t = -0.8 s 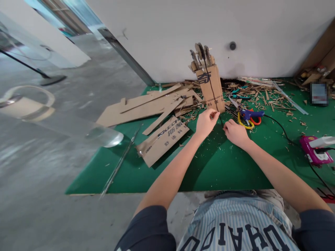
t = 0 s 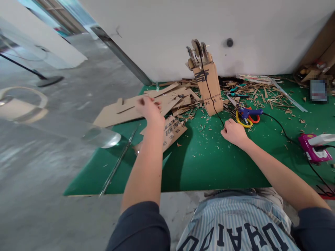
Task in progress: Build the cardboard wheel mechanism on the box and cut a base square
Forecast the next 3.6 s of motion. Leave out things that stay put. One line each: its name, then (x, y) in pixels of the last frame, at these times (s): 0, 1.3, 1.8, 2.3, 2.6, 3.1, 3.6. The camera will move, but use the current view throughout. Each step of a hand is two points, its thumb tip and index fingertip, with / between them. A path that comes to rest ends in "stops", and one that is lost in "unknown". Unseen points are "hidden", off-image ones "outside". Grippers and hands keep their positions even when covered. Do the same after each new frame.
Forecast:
cardboard sheet printed on one side: (170, 133) (134, 112) (205, 121) (182, 96) (204, 122) (206, 110) (190, 116)
left hand: (156, 90)/(158, 99) (145, 95)/(129, 89) (225, 142)/(227, 130) (179, 113)/(173, 110) (192, 127)/(188, 126) (181, 123)/(188, 121) (201, 135)/(196, 128)
right hand: (226, 129)/(226, 129) (222, 126)/(223, 119) (223, 120)/(228, 103) (249, 100)/(240, 99) (251, 95)/(249, 97) (231, 121)/(238, 117) (239, 117)/(244, 108)

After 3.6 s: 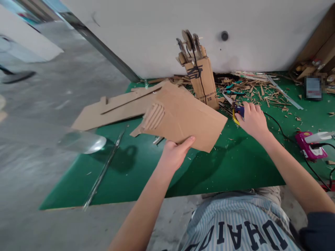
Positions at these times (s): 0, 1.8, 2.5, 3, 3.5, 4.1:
cardboard sheet printed on one side: (184, 117) (215, 123) (210, 118) (215, 139) (212, 128) (183, 98)
scissors with yellow and red handles: (236, 115) hidden (239, 111) (254, 100) (257, 102) (239, 108)
blue hot glue gun: (241, 110) (251, 98) stops
left hand: (197, 137)/(191, 129) (201, 129)/(197, 124) (190, 125)/(187, 122) (187, 125)/(186, 124) (183, 121)/(184, 120) (166, 112)/(163, 108)

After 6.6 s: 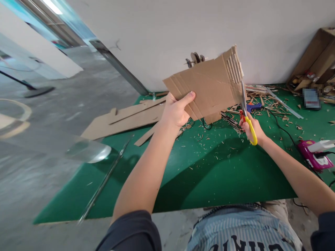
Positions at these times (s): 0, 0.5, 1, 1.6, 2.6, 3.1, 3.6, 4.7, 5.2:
cardboard sheet printed on one side: (207, 85) (209, 86) (211, 89) (213, 91) (220, 100) (225, 101) (235, 71) (216, 111) (185, 99)
scissors with yellow and red handles: (246, 116) (247, 115) (249, 115) (249, 114) (251, 115) (256, 108) hidden (254, 117) (250, 116)
left hand: (197, 92)/(190, 81) (198, 93)/(194, 84) (202, 95)/(197, 84) (204, 96)/(199, 87) (210, 102)/(206, 95) (216, 102)/(213, 97) (229, 73)/(223, 65) (214, 139)/(213, 123) (202, 121)/(196, 114)
right hand: (240, 122)/(238, 112) (240, 120)/(239, 114) (243, 117)/(240, 116) (244, 117)/(240, 118) (245, 117)/(242, 119) (249, 112)/(249, 114) unknown

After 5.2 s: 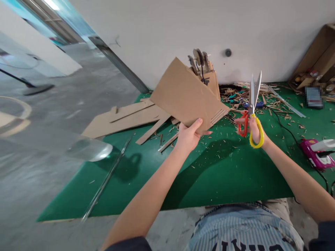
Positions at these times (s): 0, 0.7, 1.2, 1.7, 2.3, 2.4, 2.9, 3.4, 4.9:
cardboard sheet printed on one side: (187, 97) (191, 63) (193, 65) (194, 65) (199, 70) (199, 71) (202, 75) (203, 75) (208, 80)
scissors with yellow and red handles: (252, 115) (242, 119) (243, 119) (243, 120) stops
left hand: (205, 120)/(198, 112) (212, 97)/(204, 92) (213, 100)/(206, 95) (213, 100)/(206, 95) (216, 104)/(210, 97) (215, 103)/(210, 97) (217, 106)/(212, 98) (218, 107)/(213, 99) (222, 105)/(211, 91)
right hand: (248, 117)/(240, 113) (237, 130)/(234, 119) (239, 126)/(234, 121) (237, 125)/(235, 123) (238, 125)/(236, 122) (238, 124)/(236, 123) (238, 125)/(236, 123) (238, 123)/(237, 125) (233, 129)/(235, 125)

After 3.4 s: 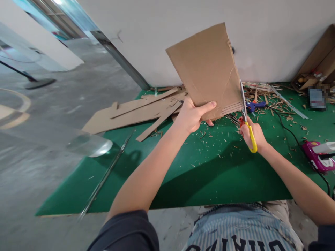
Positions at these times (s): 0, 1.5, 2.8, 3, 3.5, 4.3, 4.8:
cardboard sheet printed on one side: (206, 73) (210, 78) (219, 84) (218, 83) (222, 89) (226, 92) (227, 93)
scissors with yellow and red handles: (246, 120) (247, 120) (251, 119) (250, 118) (251, 119) (254, 118) (255, 119)
left hand: (221, 106)/(215, 98) (224, 104)/(213, 89) (229, 108)/(221, 94) (229, 108)/(221, 95) (231, 110)/(224, 101) (233, 113)/(228, 106) (236, 114)/(230, 107)
right hand: (240, 123)/(238, 124) (234, 129)/(236, 125) (239, 123)/(244, 128) (239, 122)/(244, 127) (237, 126)/(242, 126) (239, 126)/(242, 126) (244, 127)/(244, 128)

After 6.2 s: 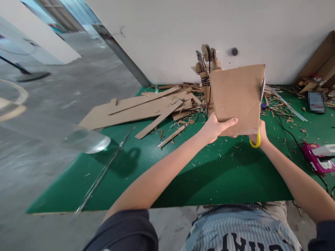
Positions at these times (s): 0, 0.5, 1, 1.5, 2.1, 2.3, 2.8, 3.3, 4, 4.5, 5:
cardboard sheet printed on one side: (238, 99) (231, 102) (233, 107) (234, 108) (235, 112) (235, 112) (237, 116) (226, 110) (210, 102) (205, 106) (198, 110)
scissors with yellow and red handles: (261, 112) (256, 115) (257, 116) (258, 116) (259, 114) (259, 113) (261, 115) (266, 114) (254, 117) (250, 120) (247, 124)
left hand: (243, 121)/(237, 111) (230, 103)/(228, 100) (232, 106)/(229, 104) (233, 107)/(230, 106) (236, 109)/(232, 108) (235, 109)/(233, 108) (238, 113)/(235, 112) unknown
right hand: (244, 126)/(249, 127) (242, 130)/(241, 120) (243, 128)/(243, 124) (245, 123)/(243, 124) (247, 120)/(249, 127) (246, 121)/(249, 128) (251, 122)/(249, 122) (253, 120)/(257, 126) (245, 125)/(243, 118) (241, 131)/(241, 122) (239, 135)/(239, 121)

